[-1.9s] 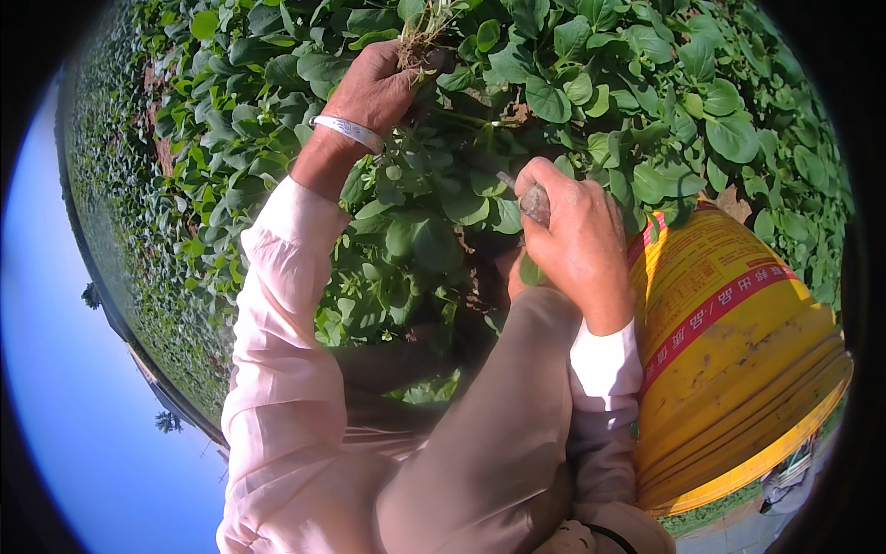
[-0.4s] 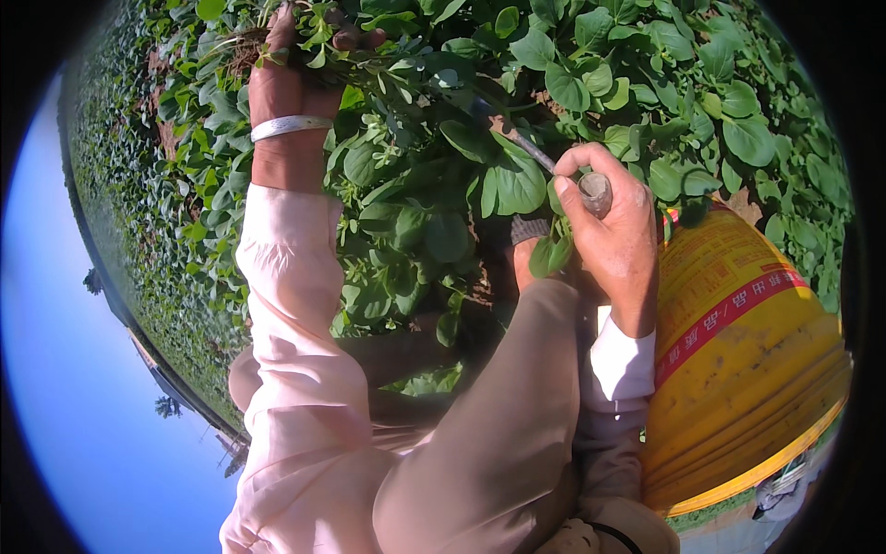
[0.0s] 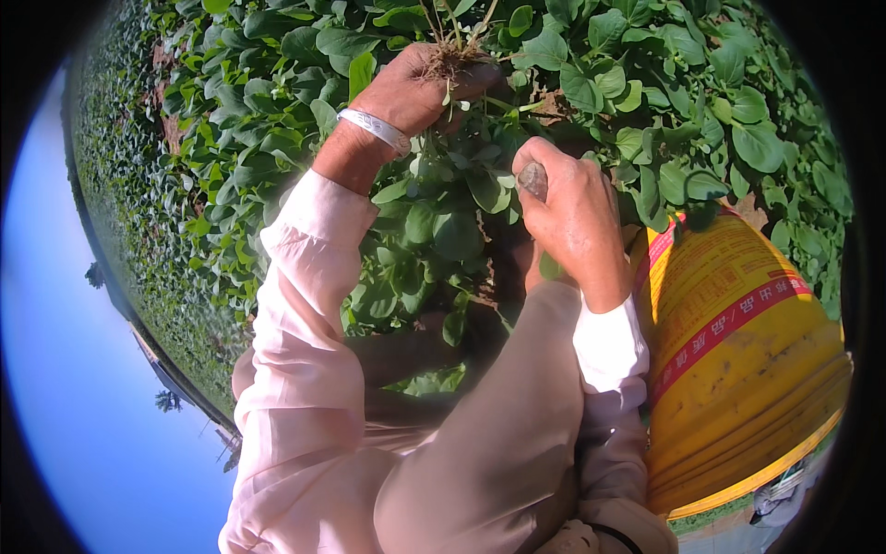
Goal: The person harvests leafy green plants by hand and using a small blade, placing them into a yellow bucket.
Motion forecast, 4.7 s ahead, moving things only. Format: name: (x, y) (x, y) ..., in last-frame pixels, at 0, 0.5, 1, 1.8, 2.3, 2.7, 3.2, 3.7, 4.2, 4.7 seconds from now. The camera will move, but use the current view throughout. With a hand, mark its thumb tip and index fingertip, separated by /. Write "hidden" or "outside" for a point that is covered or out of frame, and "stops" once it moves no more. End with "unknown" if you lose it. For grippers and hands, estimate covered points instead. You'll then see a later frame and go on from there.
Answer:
small weeding blade with wooden handle: (529, 177) (524, 180) (527, 180) (528, 178) (541, 182) (551, 185) (493, 196) (510, 216) (515, 223) (513, 224)
bunch of leafy weeds with soil-covered roots: (448, 66) hidden hidden (425, 64) hidden (704, 485) (704, 485) hidden hidden hidden
left hand: (477, 67)/(485, 73) (443, 87)/(440, 85) (425, 57)/(421, 44) (419, 71)/(412, 63) (719, 370)/(735, 351) (498, 68)/(493, 55) (462, 213)/(457, 197) (451, 152)/(442, 152) (502, 138)/(477, 131) (497, 118)/(475, 121)
right hand: (528, 183)/(530, 168) (550, 205)/(549, 187) (549, 199)/(547, 187) (542, 192)/(542, 182) (535, 174)/(541, 163) (543, 186)/(545, 174) (520, 205)/(524, 197) (536, 236)/(537, 225) (534, 241)/(536, 233) (527, 235)/(531, 230)

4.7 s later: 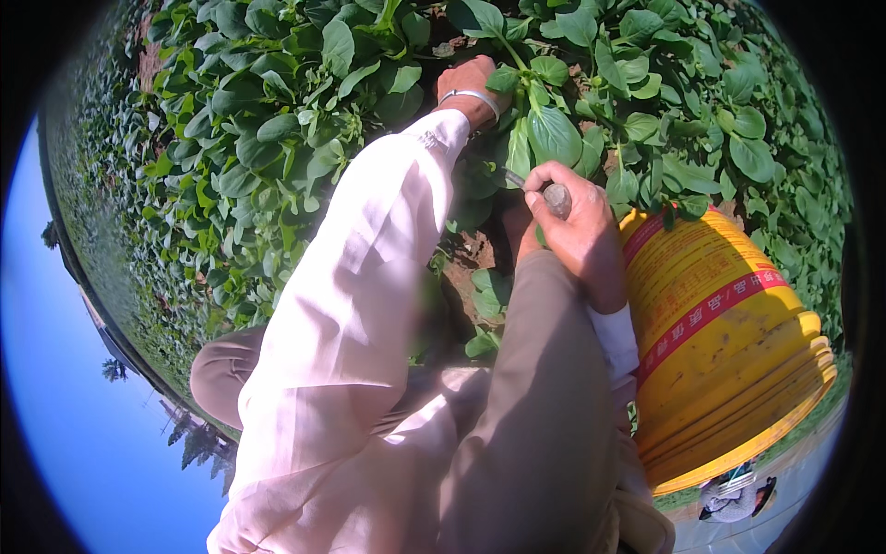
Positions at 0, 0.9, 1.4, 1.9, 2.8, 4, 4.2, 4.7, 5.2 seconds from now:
small weeding blade with wooden handle: (523, 181) (569, 181) (559, 175) (497, 146) (502, 172) (505, 173) (507, 169) (499, 181) (510, 183)
bunch of leafy weeds with long roots: hidden hidden hidden hidden hidden (352, 111) (357, 132) (388, 138) (422, 119)
left hand: (511, 83)/(486, 84) (476, 126)/(476, 121) (461, 143)/(465, 136) (457, 194)/(451, 183) (423, 128)/(405, 125) (375, 108)/(376, 103) (380, 138)/(377, 137) (406, 149)/(397, 152) (454, 125)/(458, 128)
right hand: (536, 195)/(541, 191) (584, 201)/(586, 197) (579, 199)/(581, 195) (524, 169)/(527, 160) (533, 204)/(534, 188) (536, 202)/(534, 186) (539, 202)/(538, 187) (540, 210)/(537, 200) (542, 209)/(541, 204)

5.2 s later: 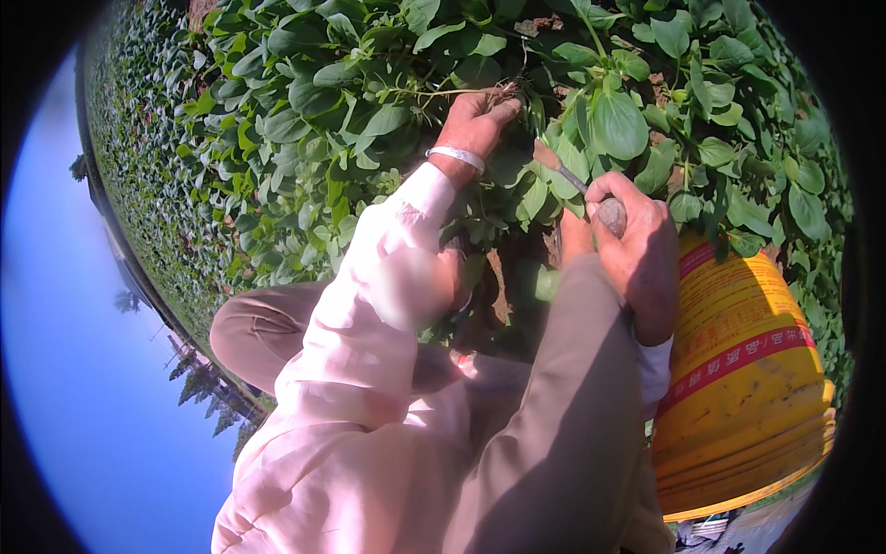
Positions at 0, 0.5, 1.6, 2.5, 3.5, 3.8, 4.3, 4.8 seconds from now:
small weeding blade with wooden handle: (573, 179) (565, 177) (545, 70) (557, 84) (559, 84) (530, 72) (545, 48) (573, 66)
bunch of leafy weeds with long roots: (482, 94) hidden (433, 79) (465, 55) outside outside outside outside
left hand: (516, 106)/(520, 110) (449, 65)/(445, 64) (434, 94)/(442, 76) (484, 69)/(465, 53) (450, 4)/outside outside outside outside
right hand: (602, 212)/(602, 206) (592, 224)/(599, 205) (566, 97)/(568, 96) (573, 100)/(573, 97) (576, 105)/(576, 102) (556, 99)/(557, 98) (568, 89)/(566, 72) (588, 97)/(591, 87)

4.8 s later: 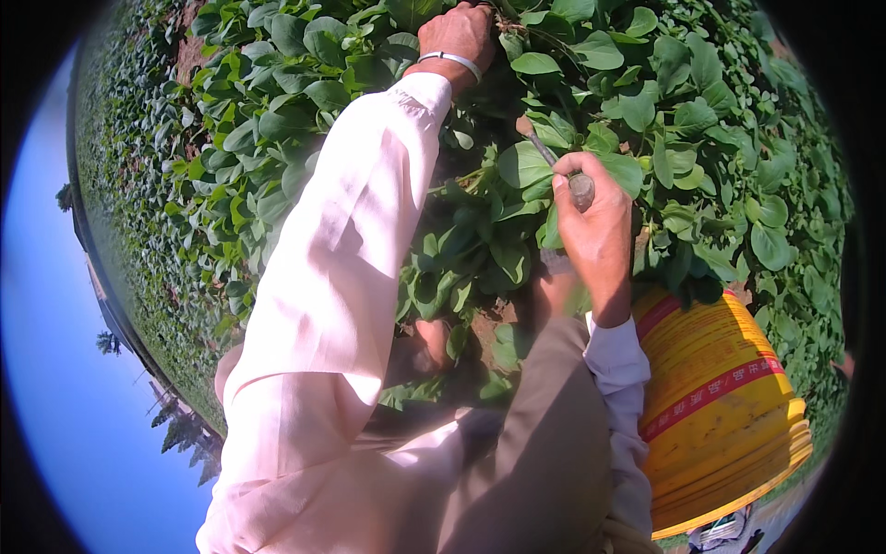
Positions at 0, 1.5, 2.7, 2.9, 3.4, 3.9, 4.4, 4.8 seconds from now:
small weeding blade with wooden handle: (548, 155) (514, 167) (460, 142) (462, 141) (467, 142) (470, 148) (513, 114) (461, 117)
bunch of leafy weeds with long roots: (496, 24) (303, 61) (403, 128) (401, 121) (366, 90) (391, 111) (386, 119) (236, 91)
left hand: (482, 26)/(478, 24) outside/(283, 0) (381, 122)/(386, 108) (379, 125)/(381, 123) (361, 101)/(358, 100) (384, 132)/(401, 120) (389, 110)/(382, 116) (246, 69)/(266, 74)
right hand: (561, 184)/(564, 175) (540, 194)/(541, 186) (485, 172)/(482, 157) (485, 171)/(484, 157) (491, 168)/(490, 160) (492, 174)/(493, 167) (536, 142)/(534, 137) (481, 132)/(480, 129)

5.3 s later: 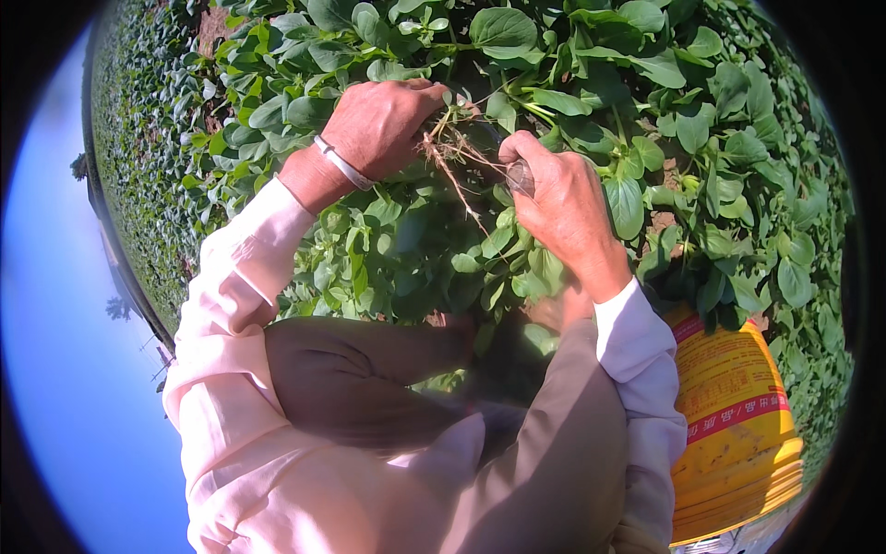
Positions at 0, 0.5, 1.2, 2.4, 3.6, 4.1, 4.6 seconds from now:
small weeding blade with wooden handle: (512, 173) (495, 148) (511, 142) (468, 148) (454, 53) (457, 52) (460, 56)
bunch of leafy weeds with long roots: (438, 127) (455, 76) (433, 92) (431, 79) (425, 113) (416, 73) (406, 79)
left hand: (434, 130)/(440, 101) (439, 81)/(435, 80) (411, 84)/(414, 74) (421, 104)/(416, 99) (403, 100)/(402, 86) (400, 79)/(397, 81) (381, 73)/(379, 64)
right hand: (522, 179)/(518, 158) (524, 195)/(512, 172) (536, 180)/(530, 161) (510, 182)/(493, 161) (468, 69)/(469, 64) stops

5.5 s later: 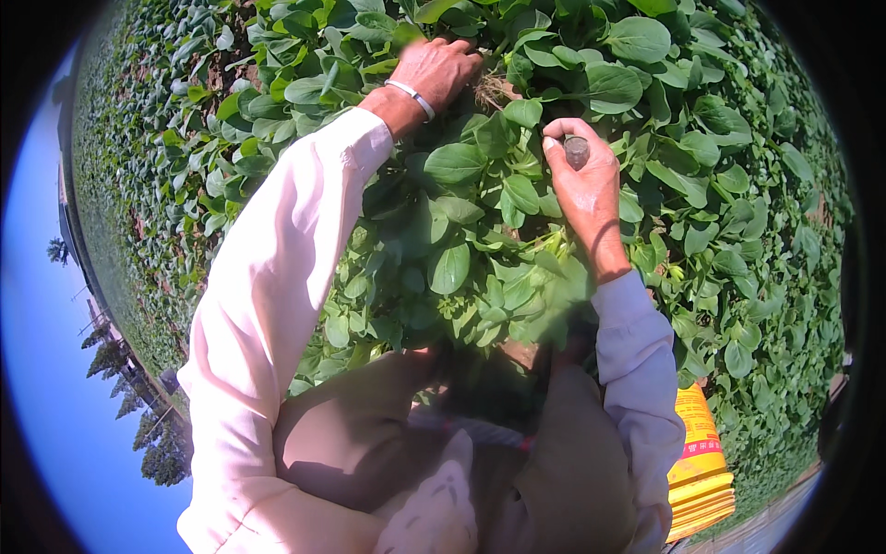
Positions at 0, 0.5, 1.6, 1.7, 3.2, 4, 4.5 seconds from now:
small weeding blade with wooden handle: (551, 127) (548, 133) (543, 125) (544, 125) (544, 132) (542, 131) (505, 122)
bunch of leafy weeds with long roots: (485, 89) (487, 78) hidden hidden hidden hidden (325, 60)
left hand: (461, 74)/(468, 65) (455, 63)/(450, 65) (434, 44)/(429, 39) (431, 43)/(427, 39) (436, 11)/(428, 1) (437, 14)/(431, 9) (351, 5)/(362, 9)
right hand: (549, 143)/(551, 138) (545, 148)/(546, 144) (552, 149)/(552, 145) (551, 149)/(551, 144) (554, 155)/(555, 151) (555, 154)/(556, 151) (523, 158)/(526, 153)

